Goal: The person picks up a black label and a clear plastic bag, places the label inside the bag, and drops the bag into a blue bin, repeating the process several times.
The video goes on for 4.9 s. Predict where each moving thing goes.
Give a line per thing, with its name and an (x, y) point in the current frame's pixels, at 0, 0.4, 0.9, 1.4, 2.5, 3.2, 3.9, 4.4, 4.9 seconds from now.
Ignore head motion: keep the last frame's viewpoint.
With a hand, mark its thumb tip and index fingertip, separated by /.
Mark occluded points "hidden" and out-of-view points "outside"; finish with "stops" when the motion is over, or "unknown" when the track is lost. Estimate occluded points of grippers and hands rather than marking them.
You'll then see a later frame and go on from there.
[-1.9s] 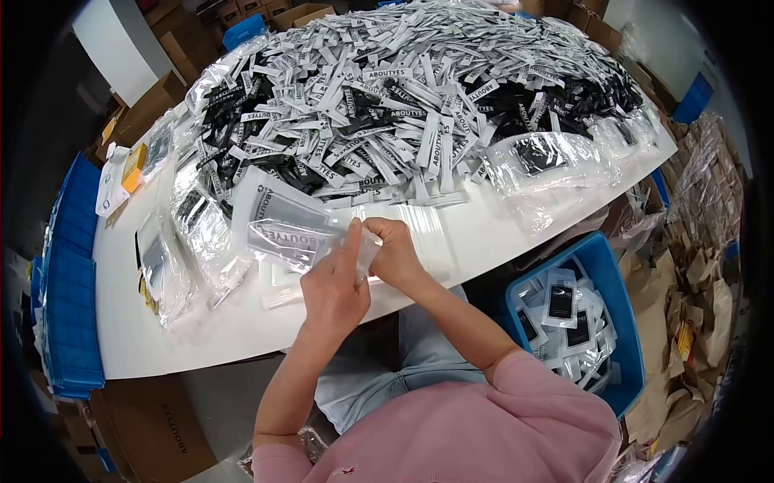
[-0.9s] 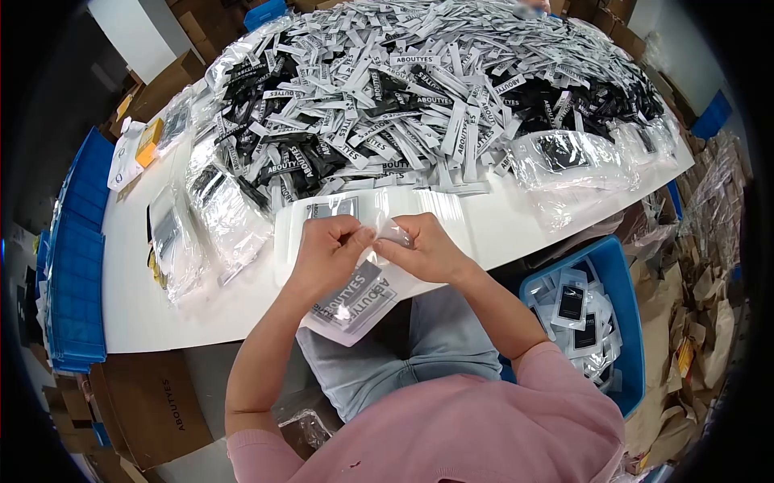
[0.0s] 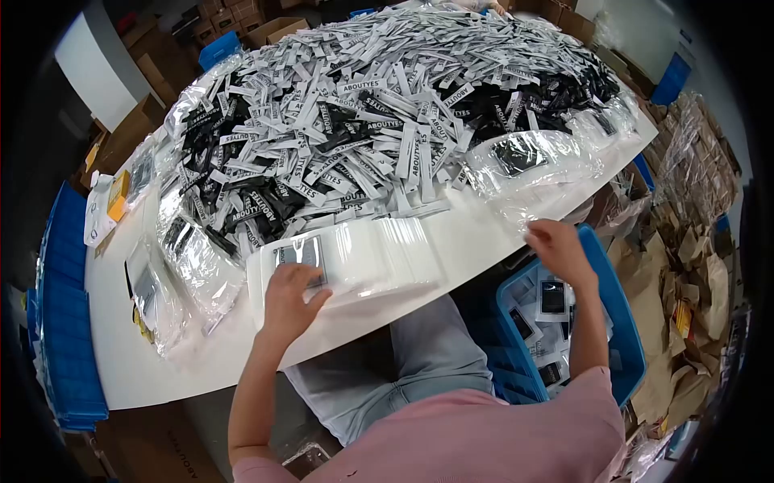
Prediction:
clear plastic bag: (317, 260) (317, 260) (317, 260) (317, 260) (323, 274) (306, 254) (259, 198) (286, 230) (286, 253)
black label: hidden hidden hidden (421, 114) (397, 230) (351, 267) (332, 247) (306, 232) (291, 282)
left hand: (326, 295)/(315, 283) (336, 296)/(327, 266) unknown
right hand: (528, 239)/(531, 230) (414, 150)/(420, 144) (374, 128)/(377, 125) (432, 102)/(424, 102) (381, 242)/(391, 259) (347, 281)/(348, 266) (321, 256)/(329, 231) (340, 249)/(336, 256) (340, 268)/(333, 264)

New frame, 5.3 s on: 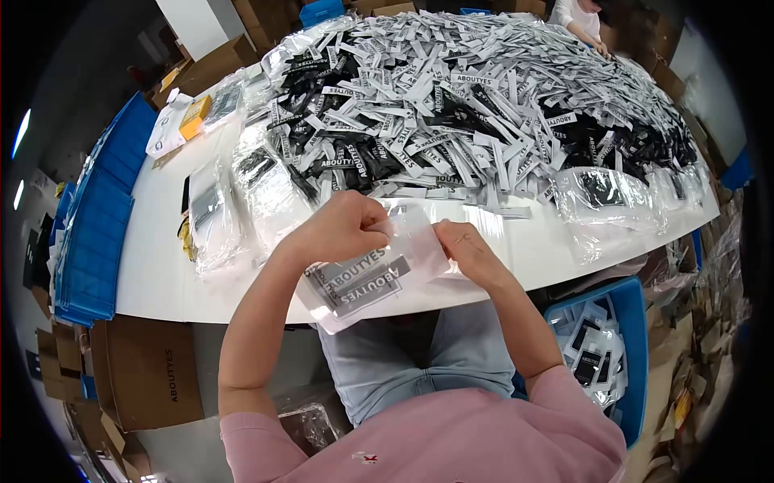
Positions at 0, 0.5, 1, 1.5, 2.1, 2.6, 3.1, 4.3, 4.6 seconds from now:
clear plastic bag: (369, 272) (393, 298) (546, 327) hidden hidden hidden hidden hidden hidden
black label: (357, 272) (381, 297) (551, 331) hidden hidden hidden hidden hidden hidden
clear plastic bag: (337, 238) (337, 238) (337, 238) (337, 238) (337, 238) (337, 238) (416, 229) (387, 147) (404, 156)
black label: hidden hidden hidden hidden hidden (540, 218) (481, 222) (428, 226) hidden
left hand: (378, 242)/(375, 240) (394, 247)/(388, 249) (397, 263)/(387, 260) (403, 269)/(410, 233) (399, 269)/(404, 234) (392, 249)/(400, 232) (434, 269)/(449, 251) (387, 212)/(413, 173) (412, 230)/(434, 185)
right hand: (427, 237)/(416, 245) (429, 267)/(434, 265) (566, 300)/(567, 297) (510, 220)/(496, 191) (467, 104)/(470, 102) (529, 202)/(529, 214) (464, 233)/(466, 253) (423, 236)/(438, 206) (419, 223)/(409, 228)

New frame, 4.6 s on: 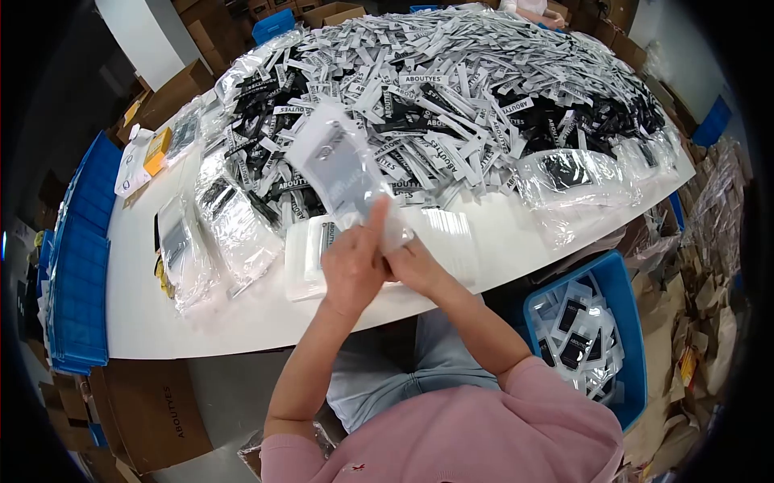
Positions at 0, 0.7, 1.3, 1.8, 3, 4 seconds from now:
clear plastic bag: (345, 175) (369, 231) (360, 304) (385, 306) hidden hidden
clear plastic bag: (317, 248) (317, 248) (317, 248) (317, 248) (317, 248) (355, 245)
black label: hidden hidden hidden hidden (424, 124) (474, 227)
left hand: (369, 245)/(380, 198) (368, 246)/(366, 175) (373, 254)/(365, 263) (376, 273)/(375, 272) (365, 282)/(368, 255) (353, 252)/(359, 231)
right hand: (375, 237)/(367, 242) (385, 254)/(383, 252) (385, 267)/(389, 267) (397, 276)/(399, 273) (421, 129)/(422, 120) (458, 223)/(460, 232)

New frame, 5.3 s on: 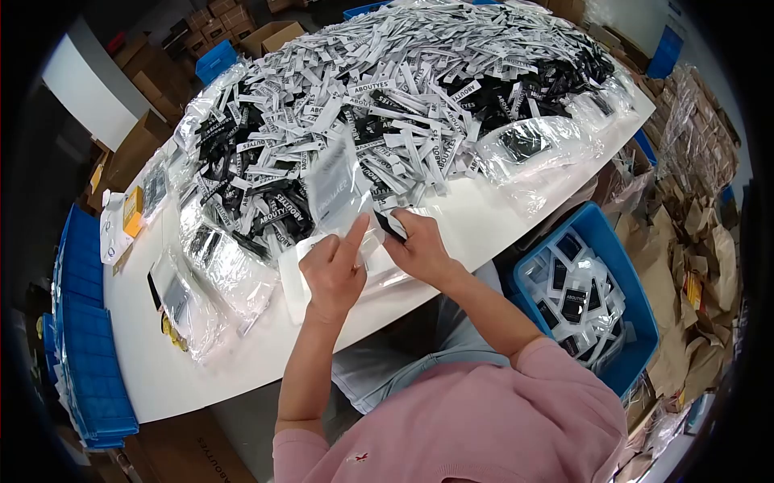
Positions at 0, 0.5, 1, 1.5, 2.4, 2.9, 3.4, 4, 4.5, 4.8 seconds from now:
clear plastic bag: (341, 193) (338, 201) (337, 223) (345, 288) (544, 273) hidden hidden hidden hidden hidden
black label: (389, 226) (367, 248) (325, 217) (330, 288) (549, 277) hidden hidden hidden hidden hidden
black label: hidden hidden hidden hidden hidden hidden hidden (383, 156) (394, 153) (400, 151)
left hand: (342, 253)/(362, 214) (353, 248)/(335, 202) (388, 280)/(391, 219) (356, 250)/(348, 250) (345, 283)/(339, 273) (367, 284)/(359, 260) (364, 285)/(358, 261) (362, 285)/(358, 261) (364, 285)/(358, 261) (355, 281)/(353, 264)
right hand: (382, 241)/(388, 229) (368, 251)/(363, 252) (381, 244)/(378, 238) (377, 258)/(384, 261) (557, 239)/(561, 239) (375, 181)/(376, 176) (373, 181)/(375, 174) (383, 173)/(393, 177) (385, 175)/(378, 169) (390, 154)/(402, 156)

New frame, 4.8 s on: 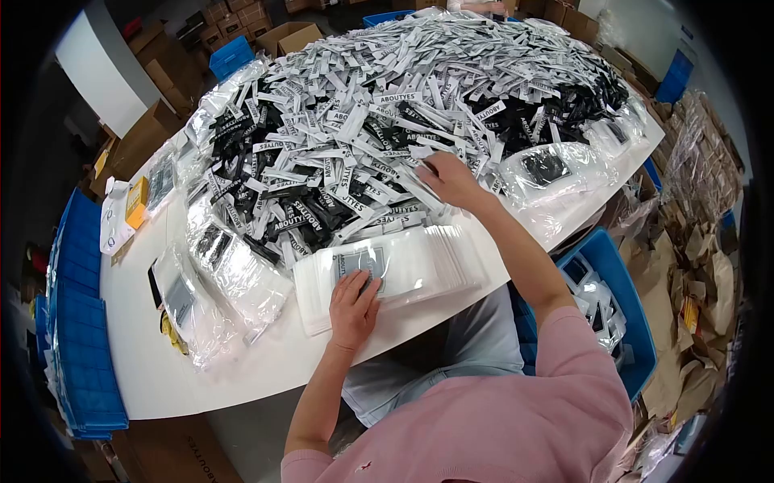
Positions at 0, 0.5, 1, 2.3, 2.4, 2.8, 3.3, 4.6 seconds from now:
clear plastic bag: (363, 273) (374, 265) (376, 251) (356, 197) (353, 207) (352, 218) (369, 276) hidden
black label: (429, 168) (477, 236) (408, 285) hidden hidden hidden hidden hidden
left hand: (376, 297)/(376, 280) (385, 290)/(401, 260) (408, 290)/(405, 279) (371, 252)/(384, 216) (392, 264)/(411, 232) (377, 271)/(374, 223) (360, 267)/(373, 238) (355, 304)/(349, 284)
right hand: (419, 170)/(430, 173) (455, 239)/(458, 252) (399, 298)/(411, 282) (389, 248)/(385, 238) (389, 243)/(383, 245) (381, 271)/(378, 270) (389, 263)/(382, 258) (584, 252)/(591, 241)

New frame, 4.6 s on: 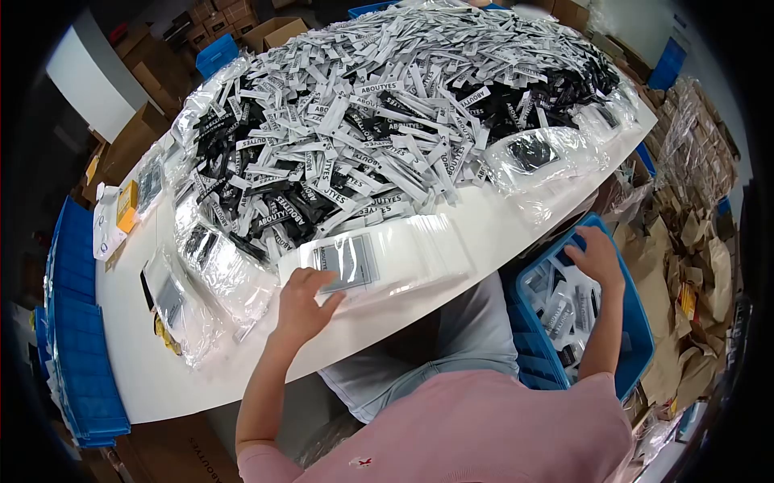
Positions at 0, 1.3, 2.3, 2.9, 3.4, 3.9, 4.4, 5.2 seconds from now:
clear plastic bag: (351, 262) (351, 262) (359, 249) (350, 258) (368, 217) (327, 189) (322, 210) (345, 258)
black label: hidden (318, 196) (408, 229) (379, 263) (376, 257) (323, 202) (327, 226) hidden
left hand: (338, 298)/(331, 278) (360, 300)/(349, 273) (371, 286)/(384, 262) (365, 273)/(366, 270) (348, 256)/(343, 224) (356, 254)/(343, 217) (352, 260)/(331, 219) (331, 253)/(341, 211)
right hand: (574, 238)/(581, 228) (331, 202)/(331, 191) (398, 237)/(399, 249) (368, 273)/(373, 263) (372, 258)/(376, 249) (372, 232)/(368, 234) (360, 245)/(352, 241) (361, 268)/(350, 260)

